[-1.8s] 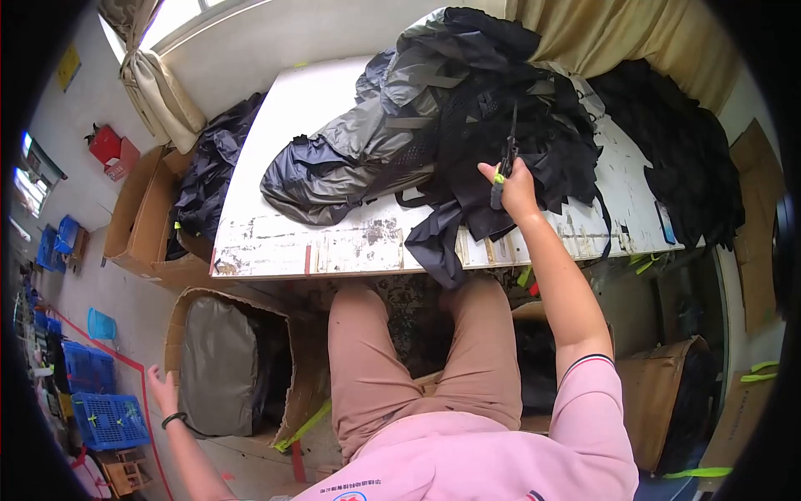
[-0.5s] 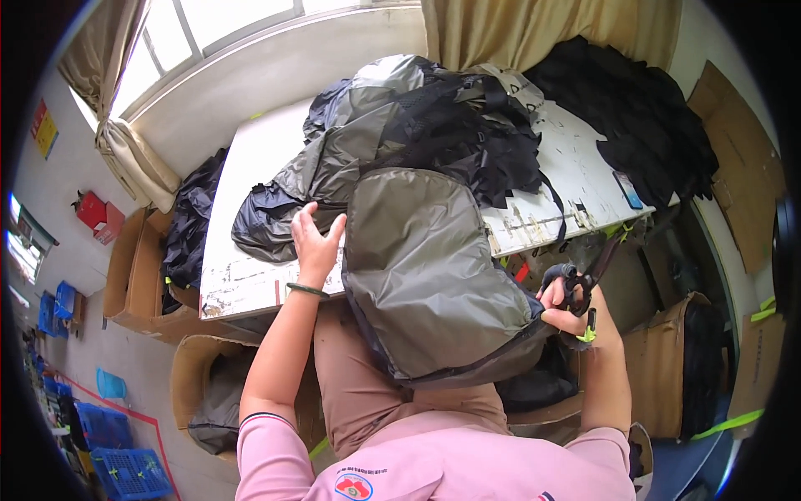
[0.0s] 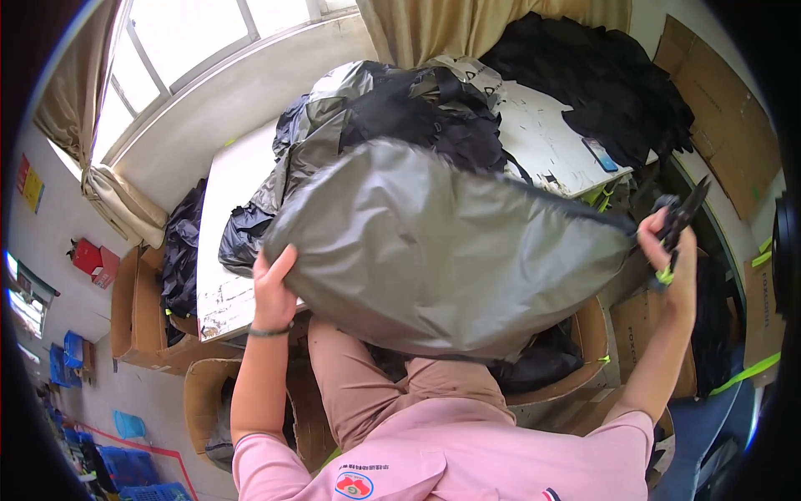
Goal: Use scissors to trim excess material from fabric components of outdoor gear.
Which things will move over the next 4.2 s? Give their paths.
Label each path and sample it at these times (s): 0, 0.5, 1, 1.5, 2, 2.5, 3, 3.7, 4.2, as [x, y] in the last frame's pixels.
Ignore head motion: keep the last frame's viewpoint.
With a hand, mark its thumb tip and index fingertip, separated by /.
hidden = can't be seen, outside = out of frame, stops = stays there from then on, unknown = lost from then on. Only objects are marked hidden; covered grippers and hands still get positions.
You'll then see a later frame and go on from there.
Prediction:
black-handled scissors with neon tie: [676, 220] [453, 287] [429, 283] [481, 278] [481, 282] [473, 289] [483, 287] [487, 289] [429, 294]
olive-gray and black fabric bag shell: [438, 257] [376, 367] [375, 375] [384, 375] [382, 377] [398, 377] [399, 378] [399, 378] [384, 383]
left hand: [291, 250]/[290, 227] [297, 445]/[293, 431] [295, 353]/[289, 342] [310, 371]/[309, 362] [371, 334]/[368, 317] [449, 315]/[444, 312] [448, 316]/[448, 314] [448, 316]/[446, 313] [317, 357]/[313, 344]
right hand: [644, 236]/[656, 231] [459, 305]/[459, 289] [436, 296]/[438, 281] [475, 292]/[480, 277] [474, 302]/[484, 286] [487, 300]/[492, 273] [502, 302]/[507, 273] [505, 298]/[512, 277] [444, 314]/[450, 286]

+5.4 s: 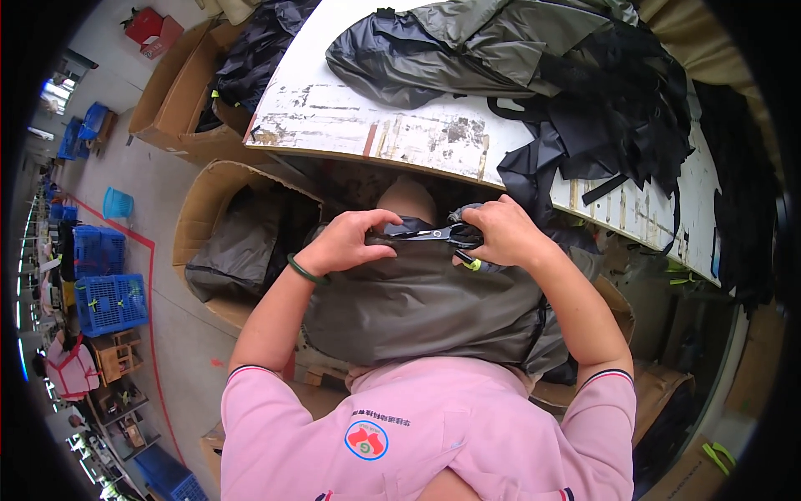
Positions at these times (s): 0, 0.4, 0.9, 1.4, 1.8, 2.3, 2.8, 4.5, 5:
black-handled scissors with neon tie: [447, 234] [446, 235] [440, 238] [447, 242] [467, 244] [413, 241] [427, 246] hidden [546, 375]
olive-gray and black fabric bag shell: [428, 301] [426, 303] [424, 302] [425, 303] [415, 295] [410, 312] [415, 319] [651, 337] [465, 300]
left hand: [393, 255]/[398, 227] [390, 256]/[400, 216] [392, 258]/[400, 216] [387, 257]/[392, 210] [335, 240]/[338, 226] [361, 270]/[367, 250] [370, 281]/[376, 262] [86, 227]/[89, 185] [477, 255]/[484, 228]
right hand: [462, 261]/[474, 230] [461, 260]/[475, 232] [452, 265]/[468, 238] [445, 265]/[469, 243] [458, 265]/[482, 252] [429, 273]/[451, 238] [444, 276]/[459, 241] unknown

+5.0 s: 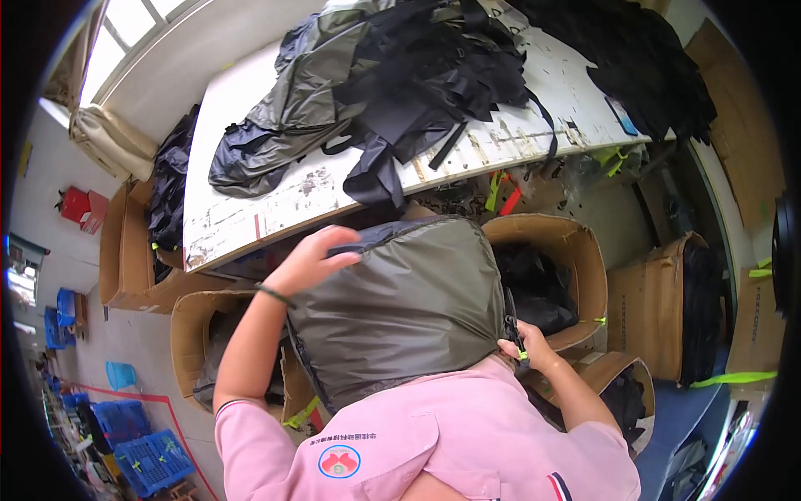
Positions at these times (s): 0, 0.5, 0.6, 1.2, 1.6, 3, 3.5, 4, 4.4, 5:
black-handled scissors with neon tie: [513, 328] [535, 275] [525, 256] [514, 244] [515, 231] [460, 239] [456, 245] [456, 246] [468, 242] [454, 249]
olive-gray and black fabric bag shell: [398, 307] [425, 303] [426, 305] [424, 307] [422, 311] [402, 317] stops
left hand: [359, 263]/[358, 242] [460, 252]/[476, 231] [460, 255]/[476, 235] [460, 263]/[475, 240] [465, 265]/[482, 244] [405, 275]/[404, 269] stops
right hand: [500, 344]/[510, 342] [525, 301]/[546, 282] [524, 281]/[545, 259] [521, 269]/[540, 245] [511, 262]/[530, 240] [483, 254]/[490, 226] [474, 260]/[483, 230] [478, 259]/[485, 231] [487, 257]/[494, 228] [475, 259]/[482, 235]

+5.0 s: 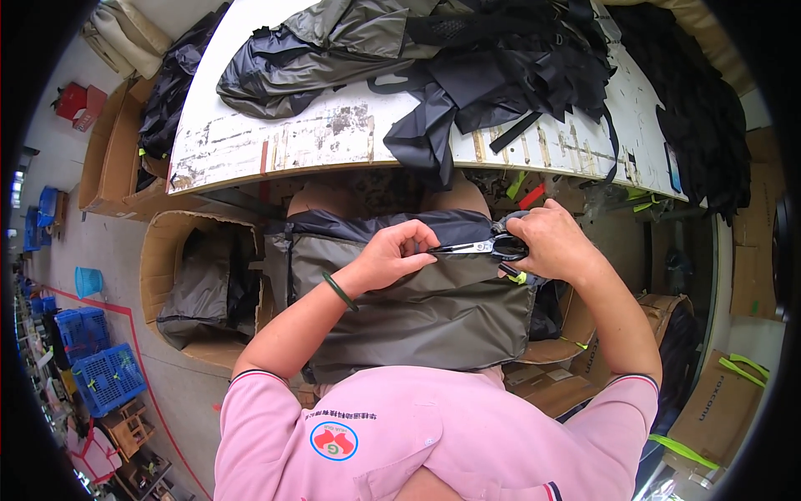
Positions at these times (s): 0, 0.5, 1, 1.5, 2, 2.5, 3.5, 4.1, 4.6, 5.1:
black-handled scissors with neon tie: [491, 247] [484, 245] [501, 240] [506, 223] [340, 222] [321, 228] [447, 131] [358, 62] outside [692, 291]
olive-gray and black fabric bag shell: [411, 308] [411, 310] [408, 299] [399, 284] [381, 294] [372, 302] [279, 256] [199, 294] stops
olive-gray and black fabric bag shell: [333, 50] [333, 50] [333, 50] [333, 50] [333, 50] [333, 50] [333, 50] [337, 33] [362, 12] [397, 244]
left hand: [433, 263]/[433, 249] [431, 263]/[439, 242] [384, 252]/[385, 224] [304, 246]/[299, 232] [286, 254]/[283, 246] [283, 259]/[280, 245] [143, 317]/[134, 304] [220, 115]/[221, 121] [222, 91]/[216, 91] [176, 256]/[173, 255]
right hand: [510, 266]/[526, 243] [503, 267]/[520, 240] [519, 257]/[530, 240] [513, 240]/[528, 222] [364, 240]/[366, 206] [342, 249]/[348, 216] [423, 153]/[454, 140] [376, 57]/[377, 47] outside [686, 282]/[679, 277]

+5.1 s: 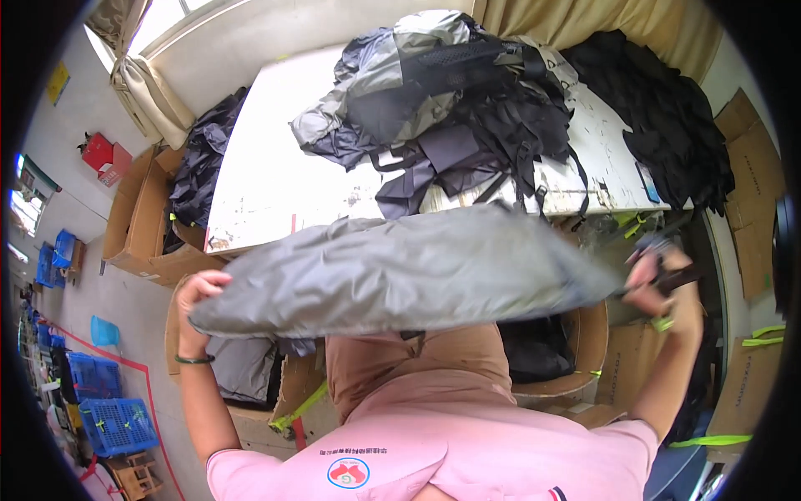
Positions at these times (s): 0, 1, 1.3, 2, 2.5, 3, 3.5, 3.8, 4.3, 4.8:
black-handled scissors with neon tie: [663, 273] [486, 256] [428, 272] [375, 298] [372, 301] [372, 303] [366, 307] [396, 297] [341, 295] [344, 292]
olive-gray and black fabric bag shell: [407, 273] [399, 339] [381, 343] [372, 354] [373, 356] [370, 357] [369, 356] [363, 350] [348, 353] [344, 353]
left hand: [223, 294]/[220, 293] [337, 311]/[328, 301] [335, 322]/[323, 309] [338, 329]/[326, 319] [340, 331]/[327, 320] [341, 331]/[327, 321] [342, 332]/[328, 321] [302, 320]/[299, 307] [299, 324]/[298, 312] [300, 326]/[303, 320]
right hand: [655, 267]/[648, 266] [487, 275]/[496, 262] [434, 298]/[447, 268] [396, 316]/[399, 284] [393, 318]/[400, 289] [393, 324]/[401, 293] [388, 323]/[394, 296] [395, 312]/[406, 295] [359, 313]/[362, 281] [360, 312]/[372, 289]

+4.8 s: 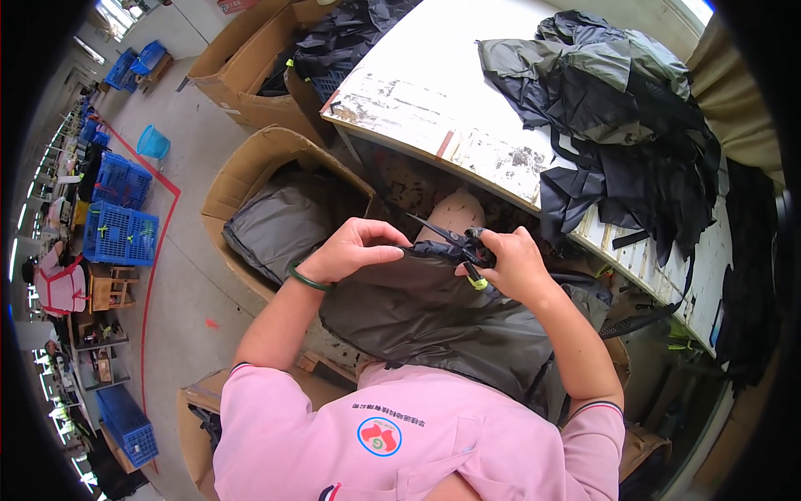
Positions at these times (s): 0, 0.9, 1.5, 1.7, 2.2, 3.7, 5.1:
black-handled scissors with neon tie: [462, 243] [461, 259] [494, 117] [645, 208] hidden [604, 359] [592, 334]
olive-gray and black fabric bag shell: [441, 313] [439, 317] [465, 266] [532, 173] [669, 293] [522, 352] [510, 345]
left hand: [401, 255]/[406, 249] [388, 253]/[397, 254] [429, 359]/[431, 344] [467, 331]/[467, 316] [156, 95]/[179, 66] [570, 338]/[582, 336] [540, 317]/[542, 314]
right hand: [466, 273]/[491, 258] [468, 289]/[492, 268] [474, 154]/[485, 149] outside [753, 370]/[764, 361] [603, 378]/[624, 373] [596, 361]/[613, 345]

